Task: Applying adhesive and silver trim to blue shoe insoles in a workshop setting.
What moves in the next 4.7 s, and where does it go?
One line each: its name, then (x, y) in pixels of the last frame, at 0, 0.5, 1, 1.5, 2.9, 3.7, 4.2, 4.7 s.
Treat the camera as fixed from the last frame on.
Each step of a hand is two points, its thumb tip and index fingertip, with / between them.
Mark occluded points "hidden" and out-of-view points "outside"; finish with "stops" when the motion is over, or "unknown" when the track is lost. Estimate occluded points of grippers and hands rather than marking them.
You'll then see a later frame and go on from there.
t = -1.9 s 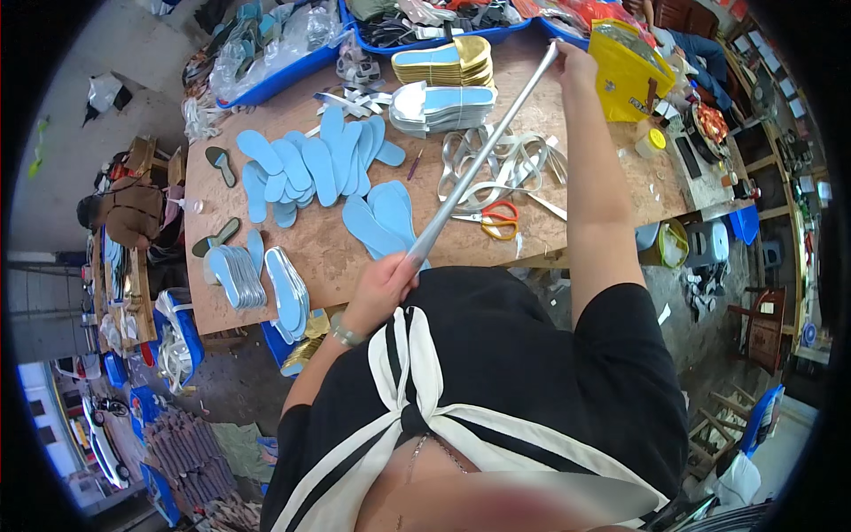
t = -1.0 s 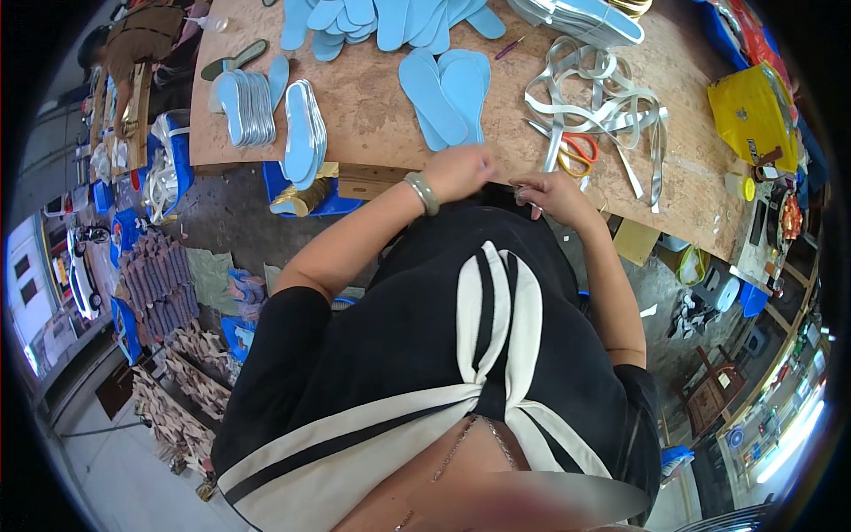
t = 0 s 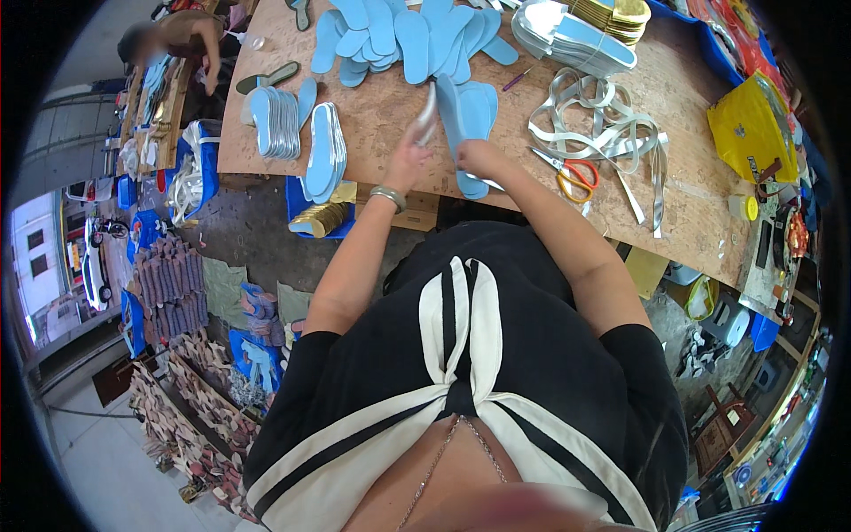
light blue insole: (449, 114) (474, 114) (484, 157) (476, 168) (453, 128) (442, 99) (380, 115) (385, 133)
silver trim strip: (491, 184) (521, 179) (545, 148) (531, 161) (487, 114) (481, 122) (441, 115) (426, 117)
left hand: (422, 148)/(422, 127) (469, 207)/(446, 156) (461, 130)/(470, 103) (464, 156)/(450, 115) (452, 125)/(484, 89) (460, 114)/(470, 92) (402, 117)/(416, 87) (437, 132)/(436, 112)
right hand: (462, 165)/(462, 164) (487, 119)/(478, 118) (552, 112)/(541, 95) (530, 123)/(518, 111) (499, 151)/(493, 143) (473, 79)/(461, 77) (482, 142)/(476, 131) (467, 141)/(460, 137)

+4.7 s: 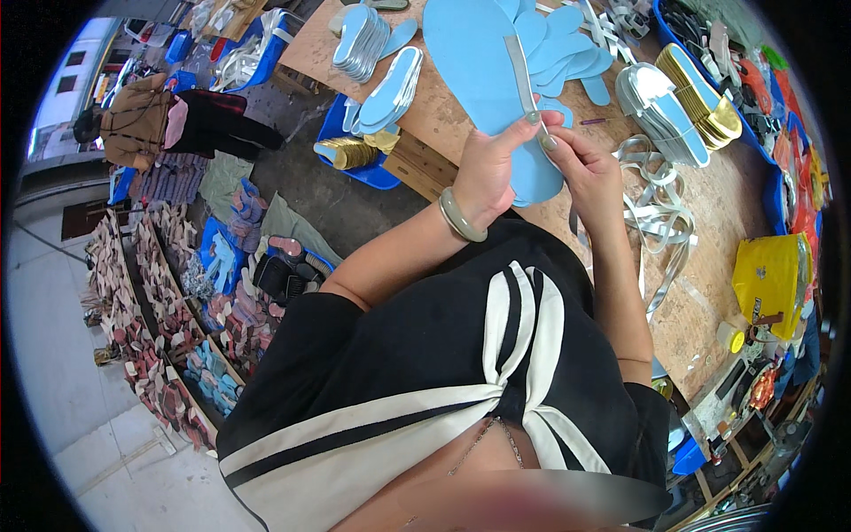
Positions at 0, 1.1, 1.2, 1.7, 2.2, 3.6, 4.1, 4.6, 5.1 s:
light blue insole: (495, 90) (553, 130) (553, 140) (567, 183) (555, 159) (514, 120) (507, 122) (500, 136) (550, 199)
silver trim strip: (528, 101) (591, 120) (602, 122) (605, 104) (539, 40) (418, 20) (411, 14) (423, 43) (586, 223)
left hand: (534, 118)/(538, 102) (548, 145)/(542, 128) (558, 158)/(555, 144) (608, 154)/(615, 151) (565, 96)/(583, 82) (547, 104)/(557, 94) (536, 97)/(544, 92) (540, 178)/(562, 143) (523, 190)/(551, 173)
right hand: (551, 141)/(545, 135) (613, 103)/(599, 91) (645, 109)/(638, 77) (649, 125)/(645, 97) (589, 149)/(588, 130) (590, 136)/(580, 126) (581, 158)/(575, 146) (562, 166)/(551, 157) (570, 188)/(568, 177)

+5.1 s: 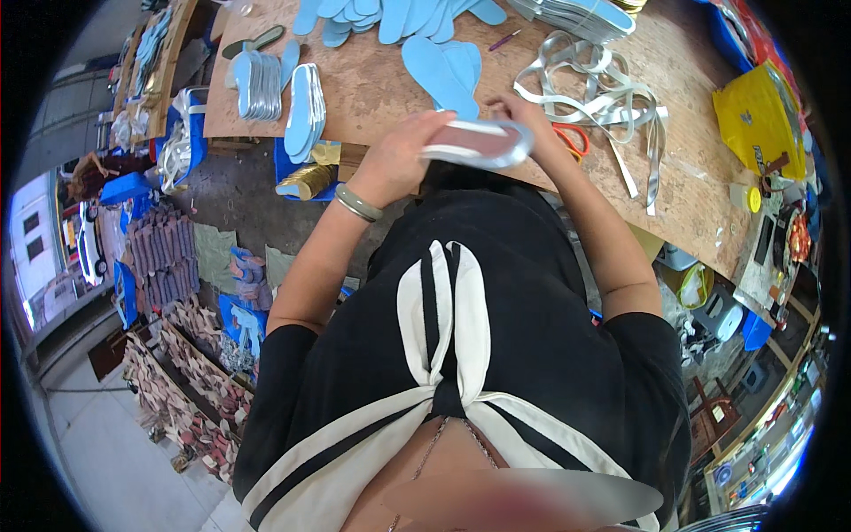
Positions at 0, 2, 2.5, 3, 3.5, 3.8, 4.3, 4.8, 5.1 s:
light blue insole: (468, 141) (383, 156) (408, 116) (417, 100) (415, 88) (401, 92) (299, 105) (308, 102) (310, 100)
silver trim strip: (519, 146) (304, 114) (340, 48) (400, 6) outside (360, 17) (303, 62) stops
left hand: (436, 146)/(456, 115) (405, 167)/(417, 150) (419, 117)/(422, 110) (382, 48)/(404, 55) (373, 39)/(397, 61) (391, 50)/(374, 53) (329, 93)/(292, 78) stops
right hand: (500, 118)/(495, 108) (546, 144)/(549, 130) (444, 126)/(439, 138) (451, 97)/(447, 116) (436, 95)/(434, 104) (421, 132)/(431, 151) (434, 164)/(432, 148) (482, 176)/(488, 167) (518, 153)/(525, 148)

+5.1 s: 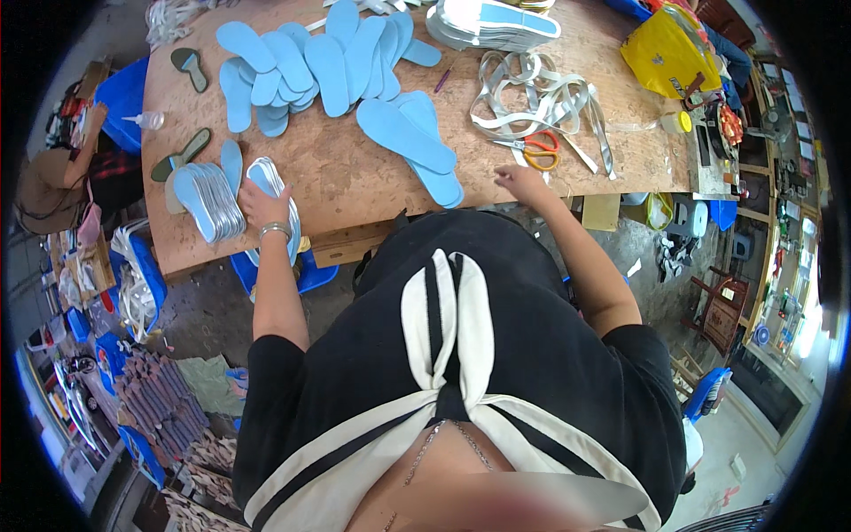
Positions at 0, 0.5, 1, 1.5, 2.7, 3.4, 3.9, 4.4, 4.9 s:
silver trim strip: hidden (537, 119) (463, 171) (596, 122) (534, 134) (521, 197) (519, 195) (518, 191) (513, 203)
left hand: (285, 189)/(245, 181) (386, 213)/(361, 193) (422, 135)/(447, 123) (561, 180)/(553, 158) (538, 152)/(526, 121) (524, 166)/(526, 141) (515, 156)/(509, 140) (503, 143)/(504, 138) (511, 139)/(514, 136)
right hand: (498, 180)/(499, 173) (545, 123)/(545, 122) (494, 183)/(478, 165) (642, 115)/(636, 96) (555, 120)/(557, 104) (543, 133)/(530, 127) (532, 145)/(519, 141) (534, 146)/(521, 139) (532, 153)/(522, 147)

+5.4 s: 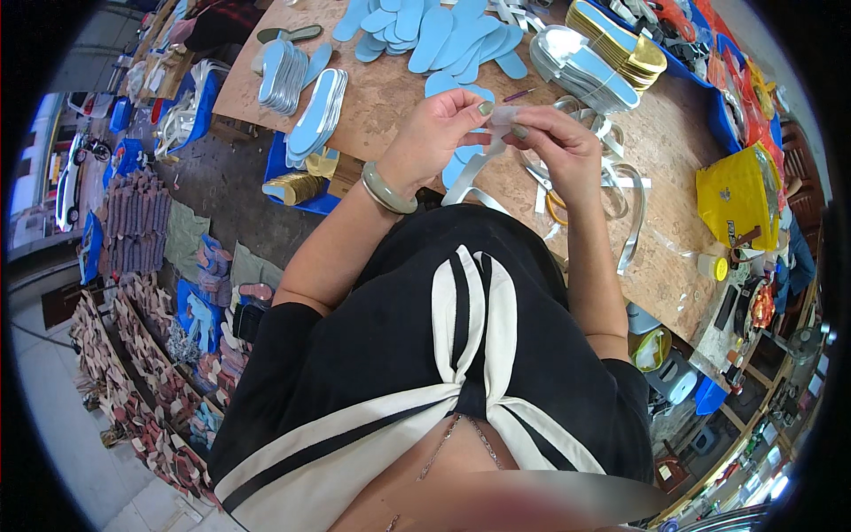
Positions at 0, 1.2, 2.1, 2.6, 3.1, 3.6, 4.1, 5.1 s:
silver trim strip: (471, 168) (492, 146) (727, 160) (680, 169) (652, 89) (494, 198) (468, 194) (689, 190)
translucent backing film strip: hidden hidden (328, 183) hidden hidden hidden hidden (285, 234)
left hand: (485, 107)/(495, 111) (468, 78)/(487, 75) (160, 241)/(160, 241) (316, 160)/(297, 123) (441, 187)/(450, 187) (450, 173)/(447, 160) (417, 214)/(415, 205) (188, 287)/(193, 283)
right hand: (523, 132)/(514, 121) (494, 76)/(483, 71) unknown

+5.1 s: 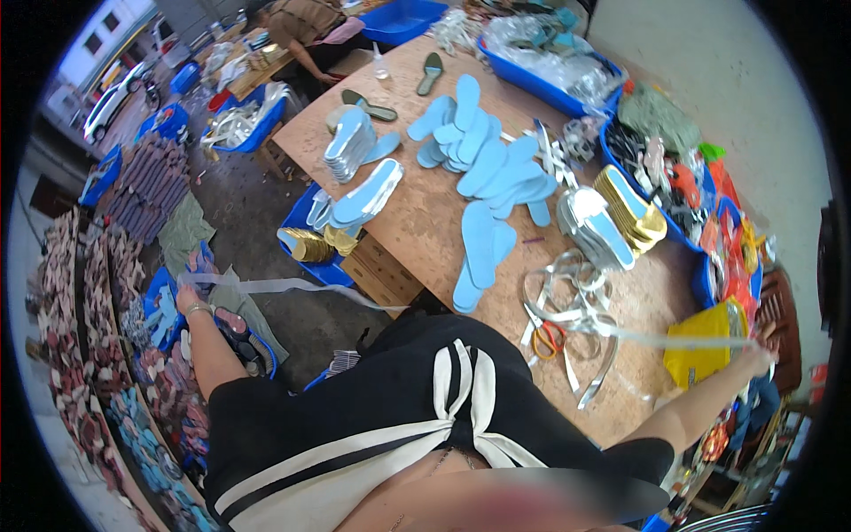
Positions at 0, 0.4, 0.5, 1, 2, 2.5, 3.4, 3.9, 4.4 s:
silver trim strip: (658, 340) (732, 347) (699, 311) (521, 307) (527, 315) (526, 318) (505, 256) (519, 254) (514, 244)
left hand: (183, 281)/(188, 280) (253, 246)/(246, 232) (322, 244)/(327, 218) (518, 319)/(537, 294) (518, 330)/(532, 302) (519, 323)/(532, 301) (492, 257)/(500, 239) (500, 254)/(508, 241) (499, 241)/(507, 222)
right hand: (776, 343)/(776, 330) (727, 265)/(707, 261) (644, 270)/(626, 271) (516, 318)/(511, 303) (534, 318)/(535, 311) (535, 316)/(541, 305) (512, 266)/(508, 251) (516, 267)/(521, 265) (515, 255)/(519, 246)

